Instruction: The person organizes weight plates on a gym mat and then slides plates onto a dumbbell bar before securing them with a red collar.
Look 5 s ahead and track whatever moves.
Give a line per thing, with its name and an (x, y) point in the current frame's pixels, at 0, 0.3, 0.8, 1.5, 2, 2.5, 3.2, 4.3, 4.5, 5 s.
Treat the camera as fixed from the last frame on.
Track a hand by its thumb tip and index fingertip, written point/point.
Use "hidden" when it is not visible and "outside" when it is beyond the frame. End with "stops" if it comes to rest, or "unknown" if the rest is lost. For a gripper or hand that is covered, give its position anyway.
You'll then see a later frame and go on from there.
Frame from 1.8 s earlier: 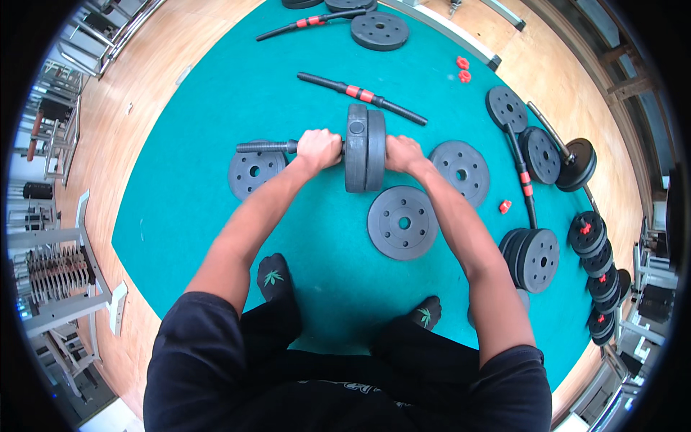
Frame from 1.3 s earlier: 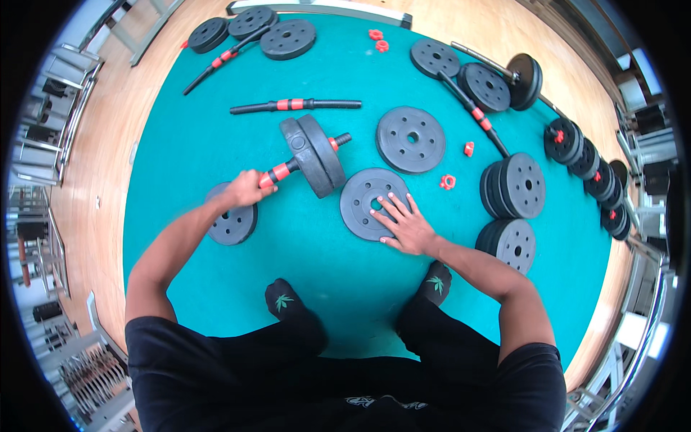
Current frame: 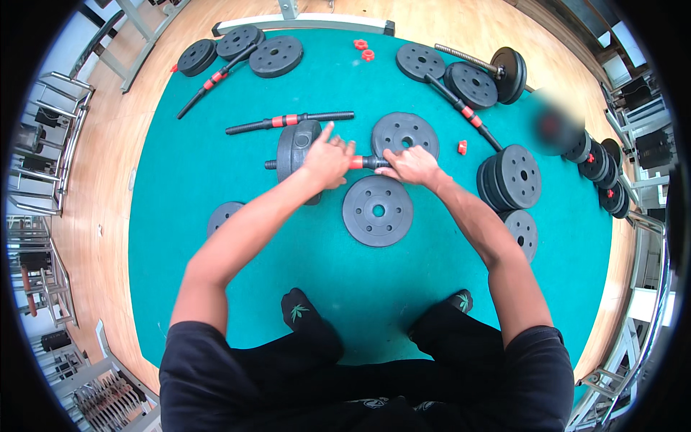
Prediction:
dumbbell bar with red grip and gray plates: (341, 162) (341, 161) (336, 157) (316, 172) (279, 182) (286, 181) stops
gray weight plate: (405, 140) (405, 140) (405, 140) (405, 140) (404, 142) (397, 139) (371, 141) (324, 161) stops
gray weight plate: (378, 211) (378, 211) (382, 213) (449, 207) stops
left hand: (342, 178)/(349, 150) (346, 169)/(350, 155) (343, 163)/(344, 152) (325, 173)/(318, 170) (291, 181)/(279, 179) (293, 181)/(285, 177) (293, 181)/(286, 179) (297, 181)/(292, 175) (299, 185)/(293, 177) (292, 185)/(285, 178)
right hand: (379, 173)/(393, 158) (370, 209)/(363, 191) (362, 243)/(347, 202) (425, 180)/(425, 159) (397, 182)/(391, 135) (399, 132)/(397, 119) (369, 138)/(372, 119) (312, 158)/(316, 132) (385, 136)/(383, 134) (445, 168)/(466, 164)

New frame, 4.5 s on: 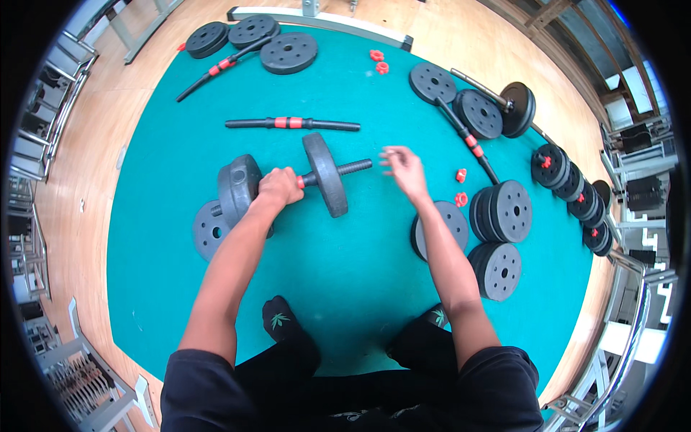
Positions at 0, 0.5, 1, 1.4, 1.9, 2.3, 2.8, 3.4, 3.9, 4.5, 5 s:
gray weight plate: (441, 231) (437, 233) (415, 224) (399, 207) (407, 164) (370, 154) (337, 170) stops
red star-shaped collar: (461, 199) (461, 199) (461, 199) (461, 199) (461, 199) (461, 199) (461, 199) (450, 178) (385, 161) (373, 166) (370, 163)
right hand: (390, 156)/(387, 153) (440, 193)/(461, 191) (429, 198)/(461, 198) (367, 240)/(383, 209) (390, 172)/(406, 153) (376, 152)/(387, 138) (342, 165)/(350, 154) (452, 182)/(455, 171) (379, 156)/(386, 153) (378, 158)/(374, 158) (374, 159)/(368, 155)

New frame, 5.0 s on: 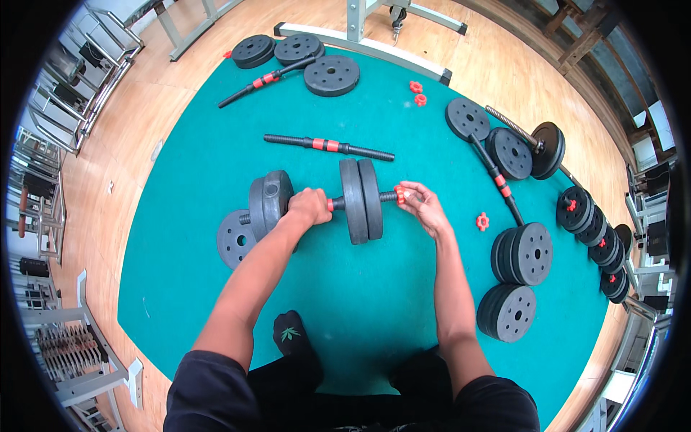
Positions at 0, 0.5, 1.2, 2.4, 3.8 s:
red star-shaped collar: (401, 194) (401, 195) (399, 195) (394, 196) (386, 198)
right hand: (405, 191)/(400, 186) (408, 191)/(401, 195) (404, 210)/(396, 201) (393, 199)/(393, 183) (381, 194)/(381, 190)

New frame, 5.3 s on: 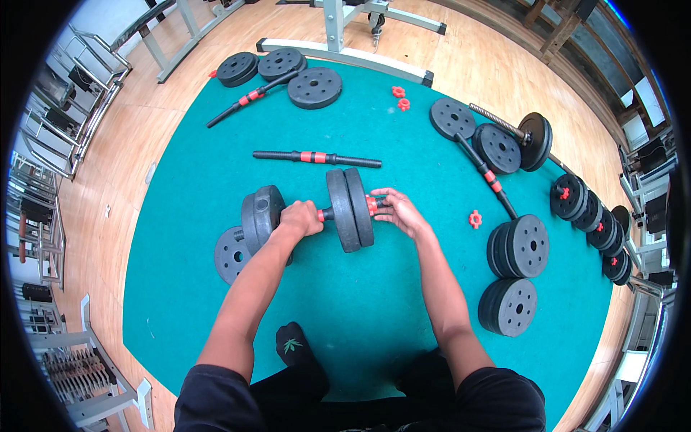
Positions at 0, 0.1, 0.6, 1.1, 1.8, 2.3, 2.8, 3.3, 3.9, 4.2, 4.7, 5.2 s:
right hand: (381, 197)/(372, 193) (377, 204)/(369, 195) (367, 209)/(364, 197) (366, 192)/(367, 207) (372, 205)/(372, 201) (376, 223)/(374, 216) (371, 206)/(368, 197) (371, 203)/(370, 199) (370, 211)/(366, 194) (370, 203)/(366, 193) stops

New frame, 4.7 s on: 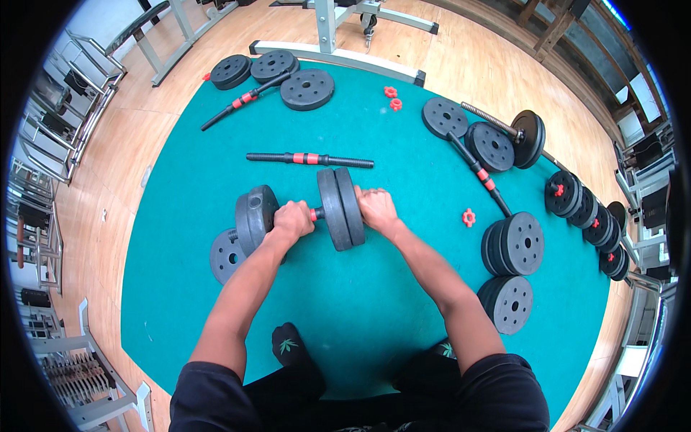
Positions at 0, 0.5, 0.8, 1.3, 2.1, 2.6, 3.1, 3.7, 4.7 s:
dumbbell bar with red grip and gray plates: (298, 218) (298, 218) (298, 221) (302, 217) (311, 263) (318, 273) (384, 256) (475, 385) hidden
gray weight plate: (333, 211) (334, 210) (333, 213) (337, 209) (346, 257) (353, 269) (423, 257) (529, 384) hidden
gray weight plate: (351, 206) (351, 207) (350, 209) (354, 205) (364, 252) (371, 266) (443, 255) (550, 383) hidden
red star-shaped collar: hidden hidden hidden (365, 203) (375, 251) (382, 266) hidden hidden hidden
left hand: (304, 223)/(301, 217) (305, 222)/(302, 217) (308, 225)/(301, 210) (237, 206)/(235, 209) (252, 290)/(260, 276) (270, 291)/(277, 271) (313, 264)/(314, 254) (280, 357)/(276, 309) unknown
right hand: (363, 204)/(361, 197) (361, 205)/(361, 196) (362, 213)/(360, 197) (380, 206)/(372, 196) (380, 260)/(378, 253) (389, 273)/(387, 269) (443, 267)/(445, 257) (567, 396)/(562, 382) unknown

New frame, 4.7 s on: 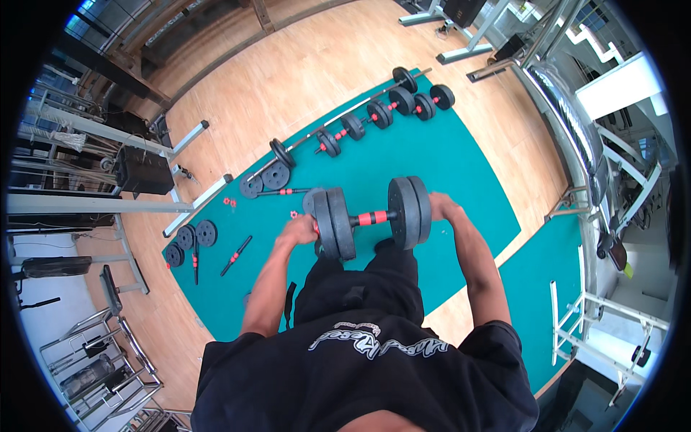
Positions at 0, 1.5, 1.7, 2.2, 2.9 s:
dumbbell bar with red grip and gray plates: (371, 218) (362, 166) (361, 169) (359, 165) (358, 158)
gray weight plate: (403, 213) (375, 156) (373, 159) (372, 155) (368, 150)
gray weight plate: (421, 210) (382, 150) (380, 153) (378, 150) (372, 147)
left hand: (314, 237)/(313, 233) (341, 184)/(336, 184) (342, 187)/(336, 187) (336, 182)/(331, 179) (335, 163)/(323, 168)
right hand: (421, 219)/(420, 210) (386, 154)/(383, 150) (385, 156)/(383, 154) (384, 150)/(381, 145) (371, 148)/(373, 138)

